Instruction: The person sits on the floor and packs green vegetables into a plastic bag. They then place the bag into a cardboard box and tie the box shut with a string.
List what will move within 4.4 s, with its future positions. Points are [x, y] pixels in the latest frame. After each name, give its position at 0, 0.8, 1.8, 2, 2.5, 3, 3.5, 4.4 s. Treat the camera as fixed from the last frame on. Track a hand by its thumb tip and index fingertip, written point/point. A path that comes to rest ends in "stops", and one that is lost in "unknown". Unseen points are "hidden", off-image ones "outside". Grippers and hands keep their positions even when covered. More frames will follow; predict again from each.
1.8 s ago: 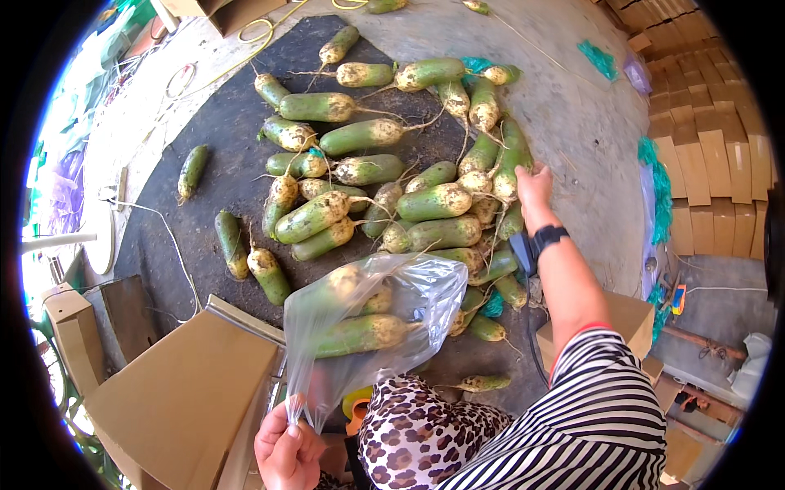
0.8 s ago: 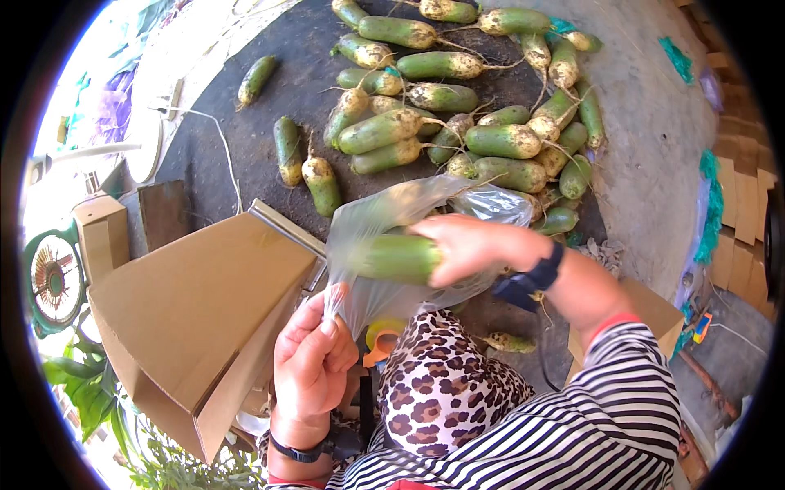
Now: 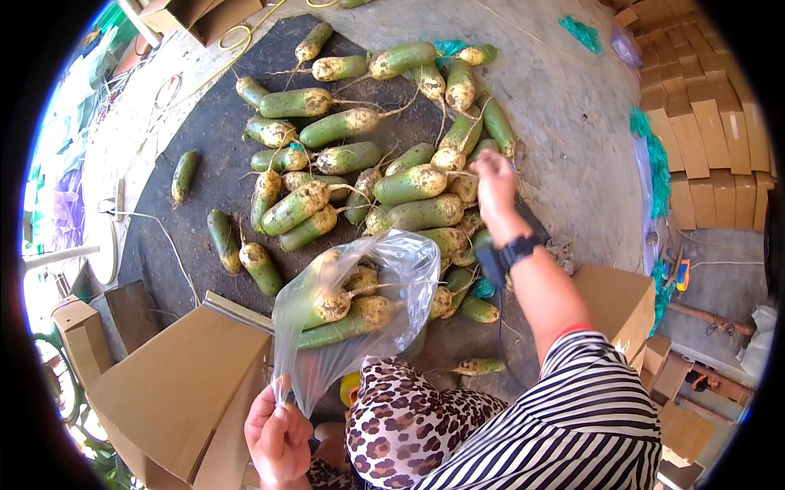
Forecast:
clear plastic bag: [353, 304] [346, 299] [355, 302] [355, 301] [346, 314] [317, 318] [326, 322] [347, 321]
long green radish: [321, 306] [317, 302] [327, 306] [325, 304] [318, 314] [298, 325] [313, 315] [315, 323]
thick green radish: [460, 83] [469, 122] [468, 186] [460, 178] [439, 249] [329, 342] [317, 353] [316, 362]
left hand: [280, 410]/[285, 379] [291, 412]/[292, 383] [290, 415]/[290, 383] [291, 410]/[292, 378] [284, 407]/[286, 376] [272, 387]/[278, 357] [277, 395]/[286, 364] [280, 399]/[286, 369]
right hand: [477, 159]/[479, 154] [508, 149]/[502, 153] [464, 198]/[474, 190] [453, 202]/[472, 187] [476, 249]/[472, 219] [379, 343]/[353, 309] [393, 287]/[390, 269] [465, 310]/[482, 303]

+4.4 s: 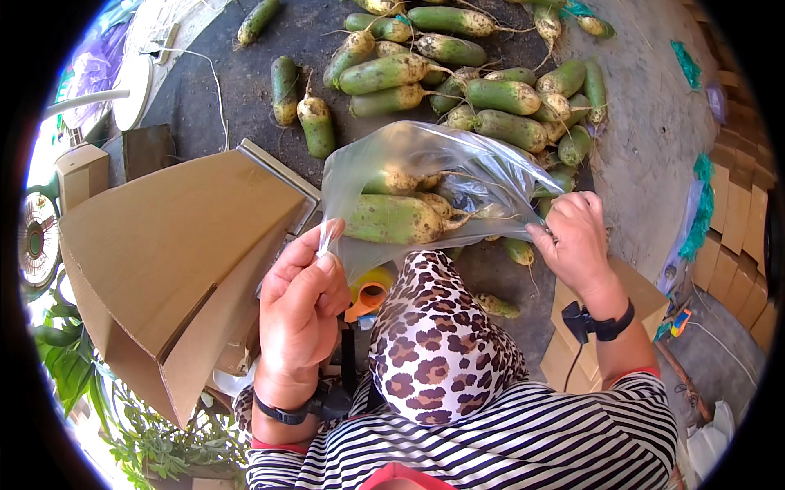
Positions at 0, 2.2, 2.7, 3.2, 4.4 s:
clear plastic bag: [429, 190] hidden outside outside [229, 312]
thick green radish: [392, 219] hidden hidden hidden [229, 444]

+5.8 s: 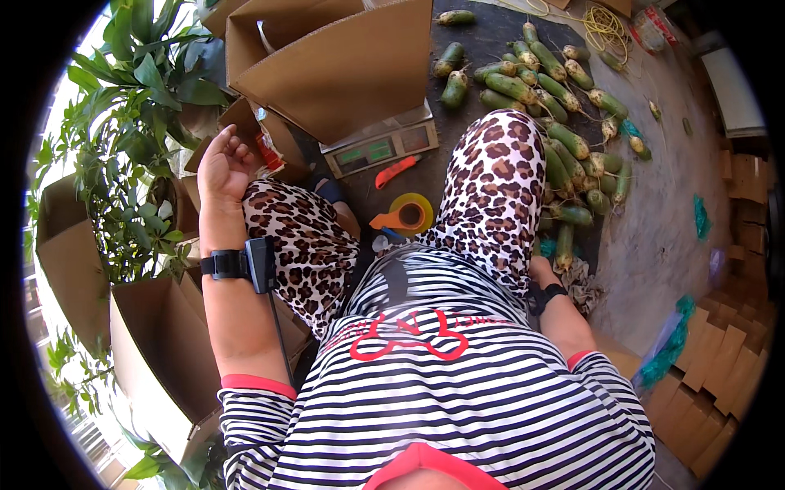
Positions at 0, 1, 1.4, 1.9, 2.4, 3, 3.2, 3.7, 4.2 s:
clear plastic bag: [307, 27] [307, 27] [307, 27] [307, 27] [307, 27] [307, 27] [307, 27] [307, 27] [329, 48]
green radish with pale end: [554, 170] [554, 170] [554, 170] [554, 170] [554, 170] [553, 167] [555, 169] [673, 27] outside
left hand: [226, 129]/[233, 125] [224, 130]/[231, 126] [226, 129]/[233, 125] [224, 128]/[232, 125] [217, 135]/[229, 126] [225, 147]/[234, 144] [215, 144]/[219, 142] [232, 44]/[256, 24] [233, 49]/[233, 51]
right hand: [522, 255]/[522, 259] [508, 246]/[508, 245] [509, 245]/[507, 245] [500, 252]/[500, 253] [520, 250]/[519, 249] [554, 186]/[566, 178] [556, 188]/[569, 178] [676, 49]/[669, 32] outside

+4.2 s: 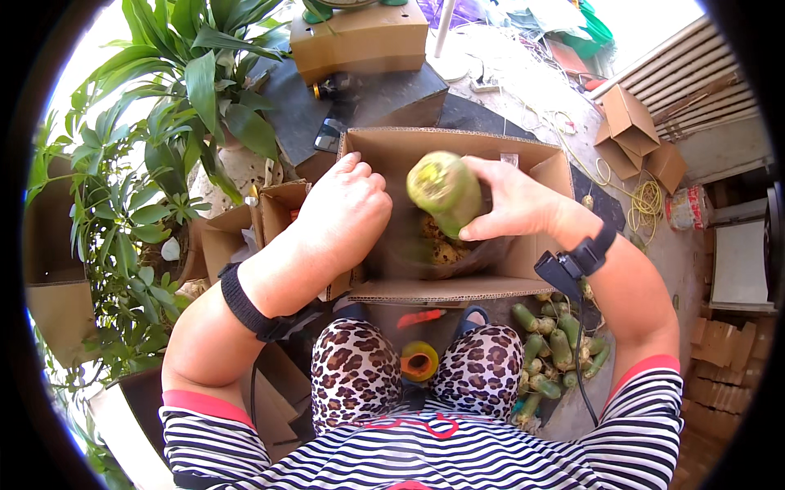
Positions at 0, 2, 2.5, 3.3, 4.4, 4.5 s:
clear plastic bag: [442, 239] [408, 241] stops
green radish with pale end: [445, 192] [407, 195] stops
left hand: [369, 211]/[369, 213] [323, 267]/[324, 262] [346, 253]/[342, 248] [353, 258]/[348, 258] [345, 274]/[340, 277] [345, 274]/[340, 277]
right hand: [473, 235]/[446, 182] [574, 294]/[567, 279] [517, 354]/[513, 355] [470, 365]/[469, 365] [516, 352]/[516, 349] [518, 350]/[518, 348]

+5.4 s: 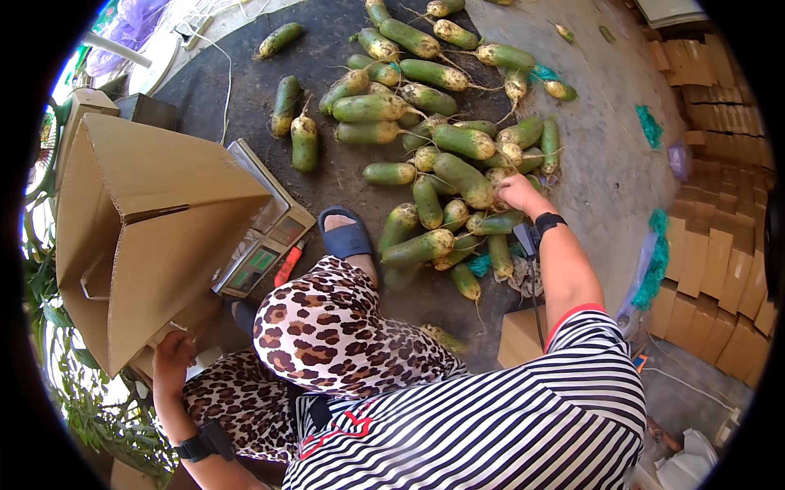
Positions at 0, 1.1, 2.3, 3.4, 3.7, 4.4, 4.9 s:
clear plastic bag: [93, 279] [93, 279] [134, 264] [138, 256] [146, 257] [149, 250] [149, 250]
large dirt-speckled green radish: [464, 180] [459, 204] [53, 296] [152, 244] [148, 248] hidden hidden
left hand: [187, 343]/[191, 341] [184, 335]/[186, 333] [111, 334]/[113, 332] [117, 348]/[120, 349] [113, 337]/[116, 339] [121, 379]/[114, 368] [161, 338]/[162, 329]
right hand: [500, 190]/[494, 186] [488, 221]/[488, 231] [70, 244]/[75, 229] [176, 226]/[188, 219] [162, 217]/[176, 208] [269, 207]/[266, 193] [440, 235]/[435, 230]

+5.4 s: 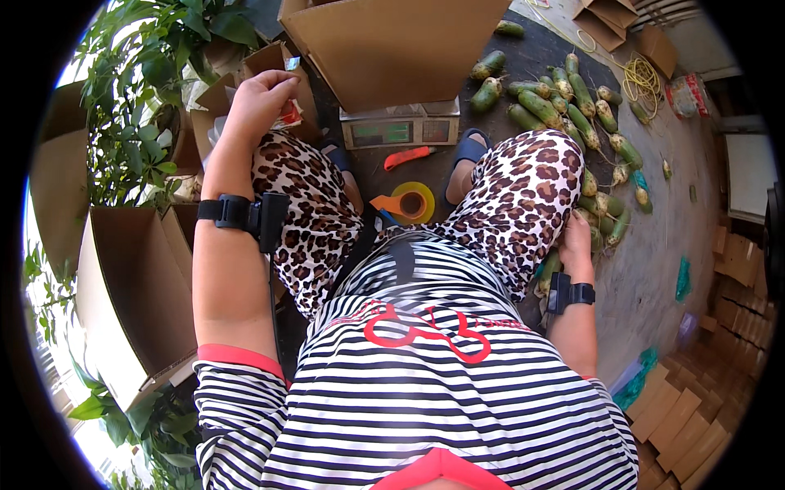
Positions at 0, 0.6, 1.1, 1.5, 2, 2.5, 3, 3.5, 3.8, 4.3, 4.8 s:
large dirt-speckled green radish: hidden hidden [430, 21] [417, 46] outside [668, 66] [601, 185] [598, 210] [601, 174] stops
plump light green radish: [540, 109] [540, 109] [540, 109] [540, 109] [540, 109] [540, 109] [540, 109] [540, 109] [540, 109] [548, 126] [598, 55]
left hand: [294, 79]/[299, 80] [311, 56]/[318, 52] [475, 183]/[479, 183] [488, 167]/[495, 164] [490, 162]/[496, 161] [492, 181]/[488, 187] [489, 198]/[482, 196] [490, 196]/[511, 193] [495, 192]/[517, 187] [508, 189]/[517, 185] [500, 210]/[482, 206]
right hand: [563, 208]/[559, 203] [620, 114]/[614, 106] [444, 5]/[443, 10] [449, 47]/[439, 55] outside unknown

